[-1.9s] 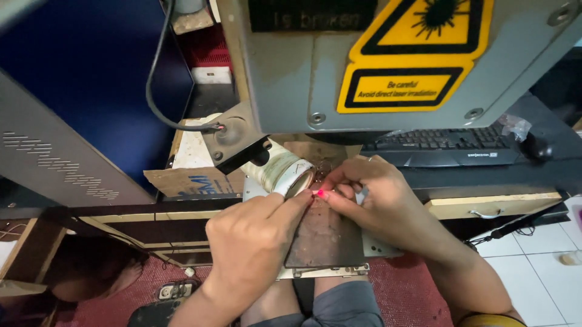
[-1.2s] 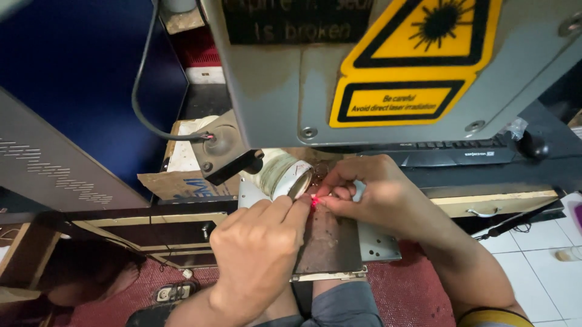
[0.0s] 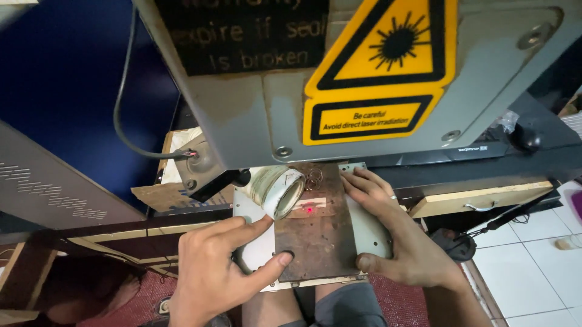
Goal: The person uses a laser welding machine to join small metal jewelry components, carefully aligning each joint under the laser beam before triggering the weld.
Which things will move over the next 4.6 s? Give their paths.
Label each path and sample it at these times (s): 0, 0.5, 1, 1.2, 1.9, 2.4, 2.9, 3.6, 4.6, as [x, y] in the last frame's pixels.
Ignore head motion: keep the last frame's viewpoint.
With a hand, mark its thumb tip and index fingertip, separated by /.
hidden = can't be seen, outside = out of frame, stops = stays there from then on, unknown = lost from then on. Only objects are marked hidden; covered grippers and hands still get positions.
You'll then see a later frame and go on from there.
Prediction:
left hand: [287, 254]/[270, 222] [293, 264]/[270, 221] [291, 257]/[270, 223] [294, 265]/[270, 222] [271, 247]/[266, 214] [252, 233]/[264, 217] [247, 226]/[249, 212] [264, 228]/[263, 221] [309, 247]/[298, 197]
right hand: [355, 260]/[343, 186] [356, 264]/[342, 187] [355, 260]/[341, 185] [356, 262]/[340, 185] [378, 161]/[392, 139] [371, 179]/[391, 154] [374, 179]/[395, 151] [384, 165]/[394, 170] [333, 179]/[342, 167]

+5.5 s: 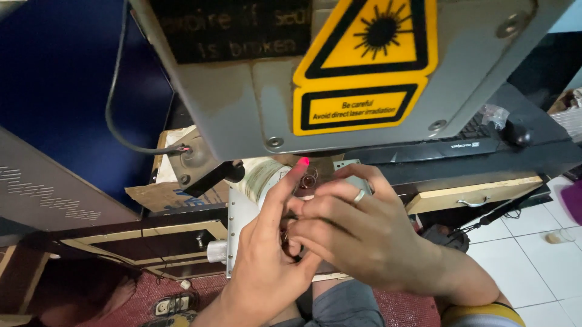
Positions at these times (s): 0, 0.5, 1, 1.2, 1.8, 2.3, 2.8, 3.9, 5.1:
small metal ring: hidden hidden hidden hidden hidden hidden [318, 221] [308, 219] [306, 205]
left hand: [315, 237]/[300, 164] [313, 235]/[310, 172] [318, 233]/[314, 180] [317, 234]/[317, 181] [311, 238]/[316, 178] [307, 237]/[311, 181] [312, 227]/[312, 220] [302, 222]/[303, 214] [288, 198]/[292, 219]
right hand: [308, 227]/[295, 226] [312, 226]/[294, 226] [306, 223]/[299, 218] [308, 223]/[303, 219] [315, 221]/[297, 216] [311, 222]/[297, 231] [329, 210]/[329, 208] [314, 222]/[317, 215] [313, 206]/[314, 202]

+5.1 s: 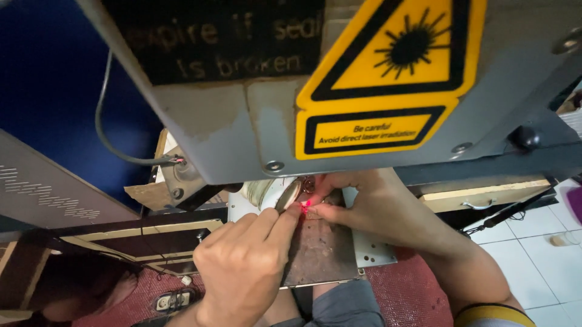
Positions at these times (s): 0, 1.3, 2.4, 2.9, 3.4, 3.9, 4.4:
dark rectangular metal plate: [320, 232] [308, 227] stops
left hand: [287, 200]/[290, 221] [281, 256]/[263, 225] [288, 275]/[260, 224] [258, 246]/[256, 219] [235, 236]/[250, 218] stops
right hand: [312, 208]/[313, 204] [353, 269]/[342, 182] [354, 268]/[341, 185] [387, 178]/[366, 172] [369, 174]/[390, 144] [368, 174]/[389, 152] [369, 174]/[388, 149]

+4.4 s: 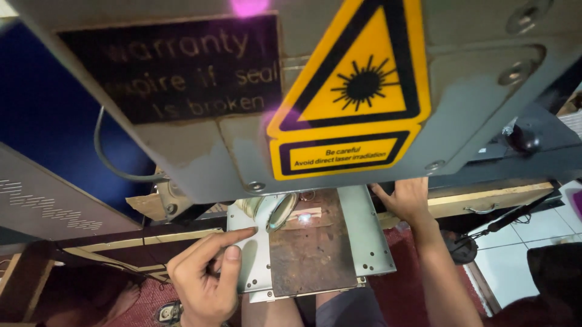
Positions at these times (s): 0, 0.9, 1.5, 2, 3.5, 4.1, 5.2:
small metal ring: hidden hidden hidden hidden [289, 243] [300, 246] [296, 221]
left hand: [234, 246]/[252, 232] [293, 250]/[280, 226] [287, 244]/[277, 217] [284, 246]/[282, 219] [286, 246]/[282, 242] [287, 257]/[296, 245] [280, 235]/[278, 231]
right hand: [371, 182]/[390, 157] [316, 214]/[315, 206] [306, 220]/[299, 217] [316, 195]/[313, 157] [296, 243]/[301, 233] [299, 245]/[308, 249] [309, 218]/[311, 210]

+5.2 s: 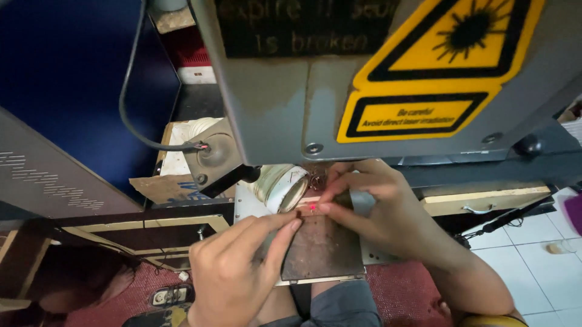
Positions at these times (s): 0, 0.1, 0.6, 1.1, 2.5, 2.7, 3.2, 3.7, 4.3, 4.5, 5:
left hand: [294, 221]/[292, 218] [302, 217]/[294, 215] [301, 198]/[296, 217] [301, 205]/[302, 216] [280, 246]/[269, 228] [281, 245]/[270, 228] [288, 253]/[267, 226] [277, 248]/[264, 222] [248, 225]/[253, 212] [248, 224]/[251, 210] [247, 226]/[248, 213]
right hand: [321, 207]/[324, 199] [319, 204]/[327, 198] [318, 203]/[321, 201] [324, 204]/[322, 200] [361, 271]/[349, 184] [363, 270]/[350, 185] [362, 268]/[347, 186] [386, 185]/[396, 157] [371, 180]/[395, 165] [371, 180]/[395, 164] [371, 181]/[396, 157]

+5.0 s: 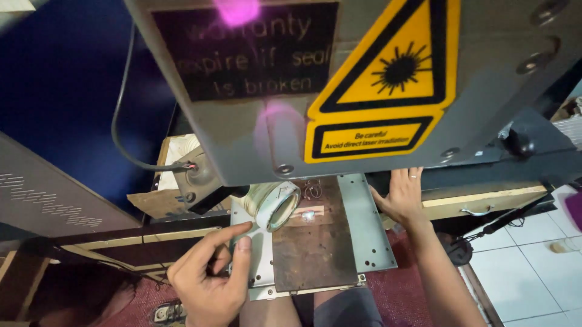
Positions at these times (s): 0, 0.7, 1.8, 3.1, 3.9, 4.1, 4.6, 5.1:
small metal ring: hidden hidden hidden [298, 246] [297, 250] [300, 250] [304, 243] [304, 219]
left hand: [244, 237]/[244, 225] [307, 243]/[311, 233] [288, 262]/[283, 195] [294, 247]/[291, 240] [293, 253]/[291, 253] [292, 249]/[292, 246] [297, 243]/[299, 237] [288, 229]/[284, 222]
right hand: [368, 186]/[392, 161] [316, 219]/[312, 210] [286, 272]/[266, 262] [303, 246]/[309, 241] [310, 263]/[301, 257] [308, 256]/[307, 234] [308, 253]/[314, 246] [311, 217]/[314, 214]

